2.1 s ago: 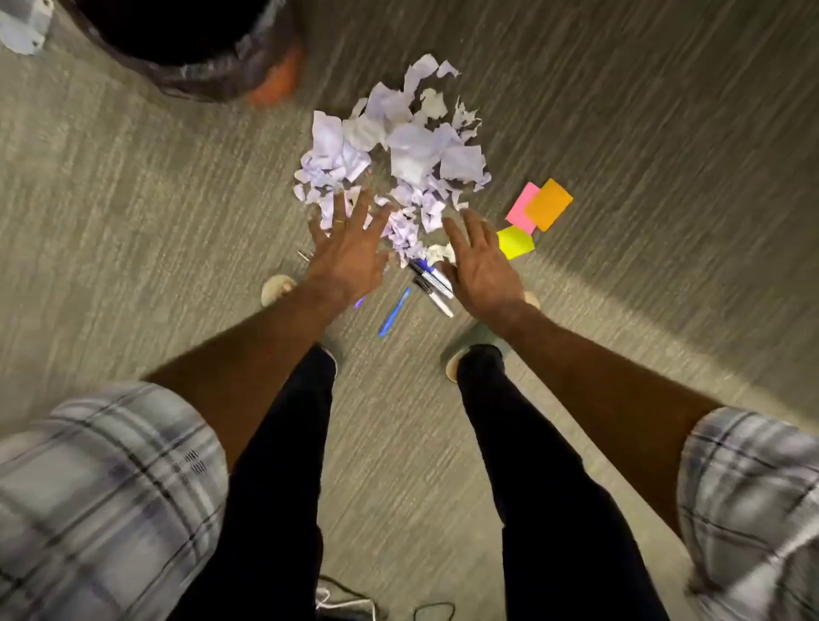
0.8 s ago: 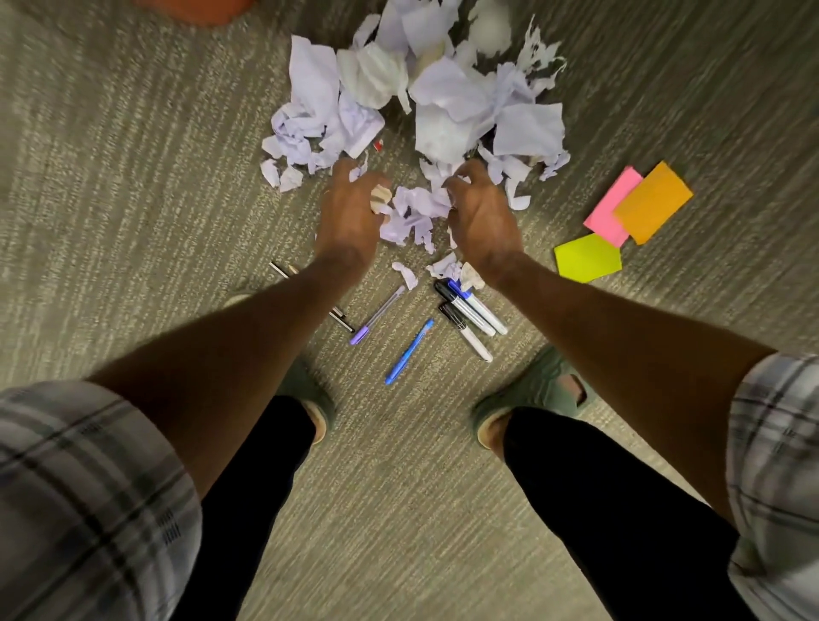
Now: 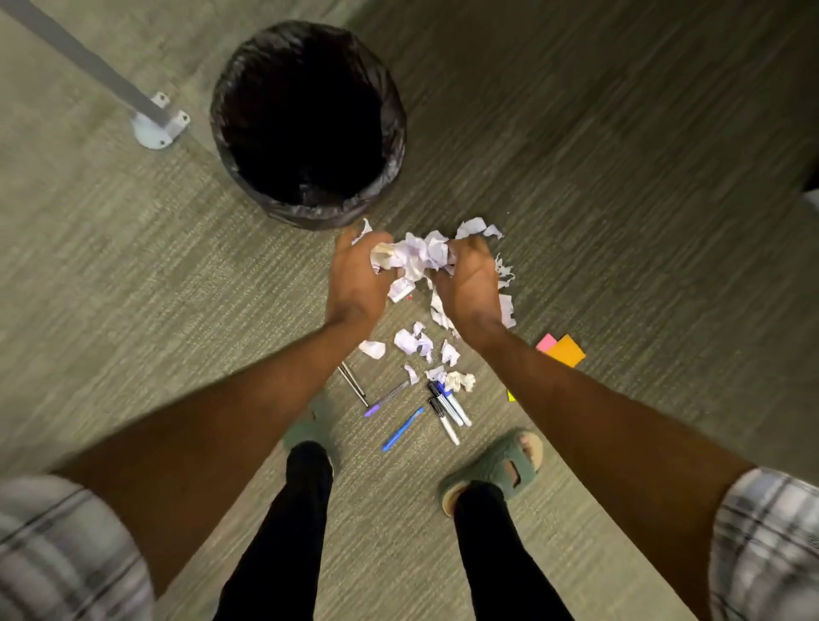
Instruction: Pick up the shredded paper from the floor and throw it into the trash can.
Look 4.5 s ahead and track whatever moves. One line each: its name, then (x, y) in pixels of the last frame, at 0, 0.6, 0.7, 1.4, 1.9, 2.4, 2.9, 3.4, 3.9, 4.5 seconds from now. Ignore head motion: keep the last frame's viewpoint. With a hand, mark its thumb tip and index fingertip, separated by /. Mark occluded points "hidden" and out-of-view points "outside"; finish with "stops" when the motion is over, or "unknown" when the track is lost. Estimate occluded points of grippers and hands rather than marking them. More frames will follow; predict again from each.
bunch of white paper scraps: (412, 253) (323, 112) (324, 133) (343, 177) (343, 177) (343, 177) (343, 177) (343, 177) hidden hidden
bunch of white paper scraps: (434, 272) (434, 272) (434, 272) (434, 272) (434, 272) (422, 270) (425, 281) (427, 258) (336, 115) (306, 106)
left hand: (396, 272)/(391, 242) (308, 83)/(272, 82) (293, 84)/(269, 87) (411, 281)/(401, 263) (426, 290)/(436, 256) (390, 285)/(413, 259) (388, 292)/(402, 272) (391, 265)/(397, 253) (286, 101)/(283, 112) (273, 97)/(246, 79)
right hand: (439, 268)/(444, 256) (340, 122)/(347, 112) (344, 114)/(353, 104) (459, 298)/(471, 277) (452, 315)/(466, 274) (454, 290)/(440, 266) (458, 293)/(450, 283) (465, 283)/(460, 255) (329, 114)/(364, 117) (337, 101)/(336, 108)

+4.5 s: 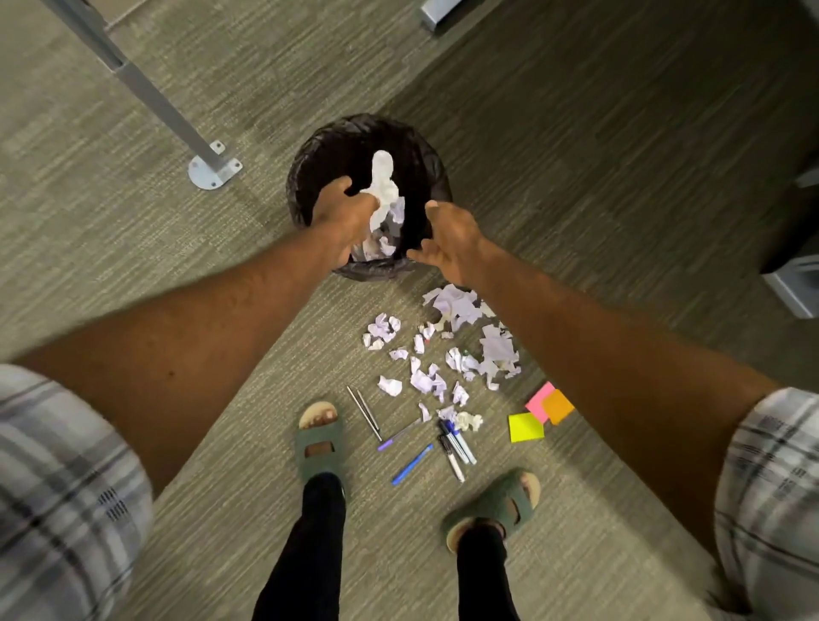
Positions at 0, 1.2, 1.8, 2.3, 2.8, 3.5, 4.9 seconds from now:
bunch of white paper scraps: (445, 371) (445, 371) (448, 377) (469, 369) (469, 371) (470, 381) (389, 206)
left hand: (377, 200)/(349, 178) (409, 400)/(390, 372) (406, 393)/(406, 367) (432, 402)/(456, 368) (449, 378)/(468, 356) (437, 378)/(451, 371) (365, 189)/(364, 185)
right hand: (427, 208)/(420, 209) (457, 429)/(483, 416) (456, 389)/(464, 370) (477, 375)/(501, 329) (487, 371)/(476, 358) (504, 373)/(495, 364) (395, 215)/(406, 190)

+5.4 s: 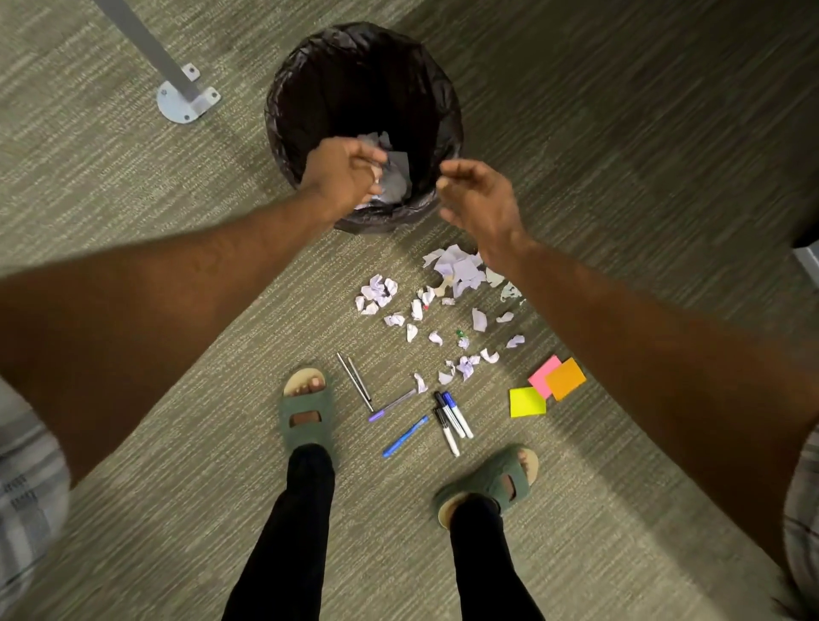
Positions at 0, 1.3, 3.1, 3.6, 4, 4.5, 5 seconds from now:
bunch of small paper scraps: (473, 356) (492, 360) (476, 357) (514, 382) (484, 380) (496, 366) (476, 368)
small wad of paper scraps: (431, 380) (444, 384) (448, 371) (452, 379) (436, 377) stops
left hand: (373, 171)/(380, 163) (435, 387)/(439, 372) (443, 381)/(450, 366) (441, 378)/(441, 378) (422, 376)/(424, 377) (422, 380)/(428, 375) (433, 376)/(437, 371)
right hand: (443, 188)/(444, 175) (483, 350)/(483, 345) (478, 362)/(461, 351) (511, 380)/(510, 377) (469, 378)/(493, 370) (493, 363)/(501, 359) (471, 372)/(467, 355)

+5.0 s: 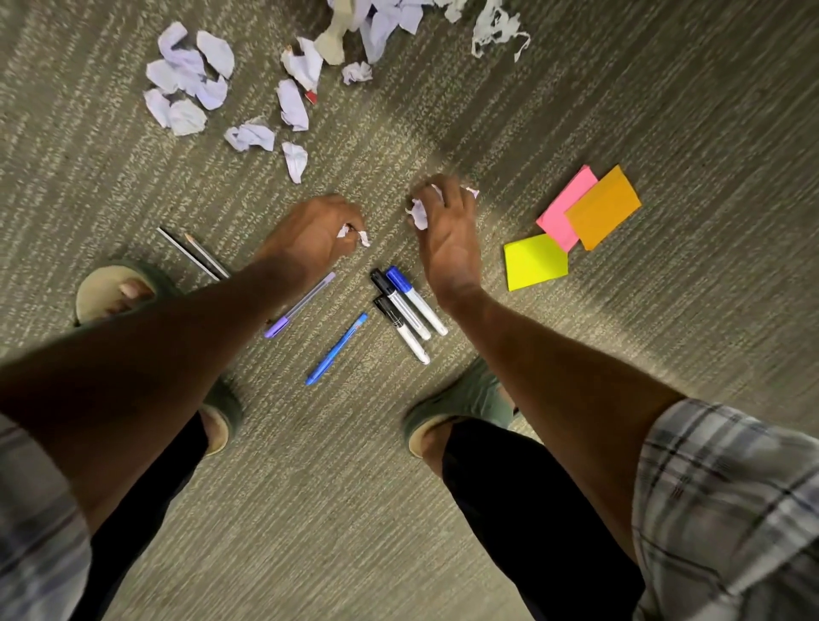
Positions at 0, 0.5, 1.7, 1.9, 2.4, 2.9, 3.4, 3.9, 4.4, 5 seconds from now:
bunch of small paper scraps: (429, 209) (484, 189) hidden hidden hidden hidden hidden hidden hidden hidden
small wad of paper scraps: (352, 234) (270, 202) hidden hidden hidden hidden hidden hidden hidden hidden
bunch of white paper scraps: (381, 20) (381, 20) (381, 20) (381, 20) (381, 20) (381, 20) (381, 20) (304, 72) (354, 107) outside
left hand: (355, 240)/(361, 228) (284, 217)/(289, 202) unknown
right hand: (429, 221)/(415, 187) (469, 194)/(474, 179) unknown

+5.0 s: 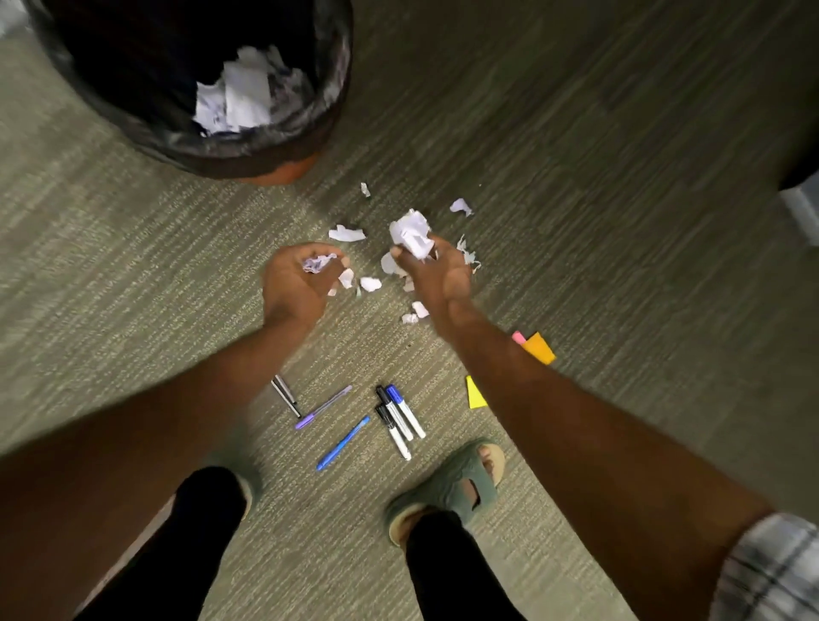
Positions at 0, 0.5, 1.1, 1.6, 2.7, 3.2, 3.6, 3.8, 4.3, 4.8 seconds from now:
bunch of white paper scraps: (407, 237) (278, 49) (235, 76) stops
bunch of crumpled paper and tissue scraps: (421, 242) (421, 242) (421, 242) (421, 242) (389, 174) (424, 243) (442, 259) (433, 275) (420, 313) (451, 315)
small wad of paper scraps: (267, 276) (267, 276) (267, 276) (267, 276) (383, 259) (369, 286) (381, 272) (384, 270) (360, 298) (337, 302)
left hand: (348, 256)/(340, 251) outside (119, 24)/outside (260, 295)/(259, 280) (387, 268)/(385, 263) (365, 287)/(376, 281) (383, 276)/(387, 273) (386, 274)/(389, 275) (354, 311)/(368, 304) (336, 308)/(342, 298)
right hand: (396, 247)/(406, 241) outside (283, 17)/outside (415, 303)/(421, 283) (368, 190)/(356, 161) (417, 242)/(409, 235) (434, 227)/(454, 195) (437, 251)/(442, 234) (402, 331)/(406, 300) (443, 304)/(449, 303)

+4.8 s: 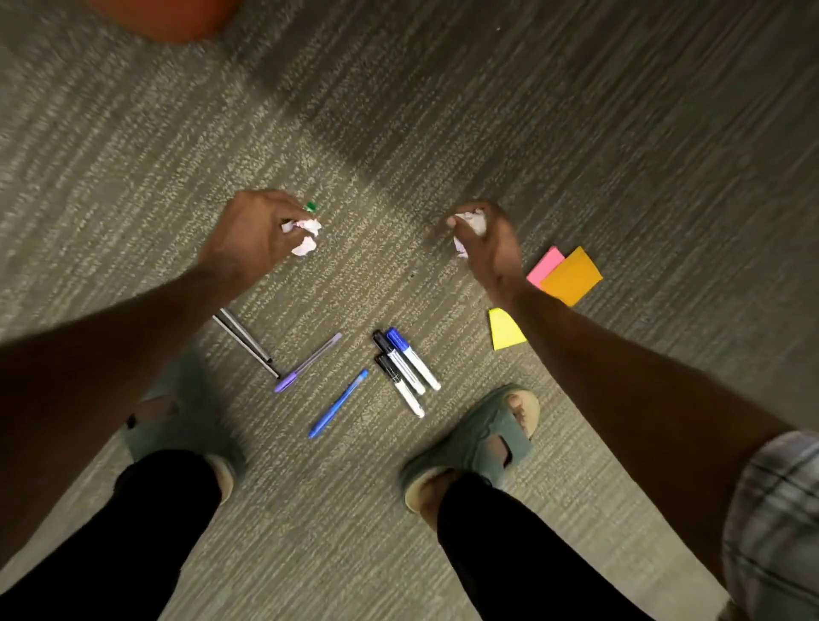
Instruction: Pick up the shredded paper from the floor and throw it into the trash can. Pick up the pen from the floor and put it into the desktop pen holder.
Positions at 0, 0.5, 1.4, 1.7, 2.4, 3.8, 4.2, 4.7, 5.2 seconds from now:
bunch of crumpled paper and tissue scraps: (468, 230) outside hidden hidden hidden hidden hidden hidden hidden
small wad of paper scraps: (305, 227) outside hidden hidden hidden hidden hidden hidden hidden
left hand: (303, 234)/(311, 220) outside outside (239, 263)/(243, 240) (294, 254)/(293, 253) outside (243, 508)/(195, 423) (187, 496)/(187, 458) (239, 343)/(219, 353)
right hand: (454, 218)/(463, 218) outside outside (328, 231)/(322, 203) (315, 243)/(304, 233) (259, 7)/outside (433, 445)/(433, 342) (330, 523)/(344, 482) (301, 416)/(341, 417)

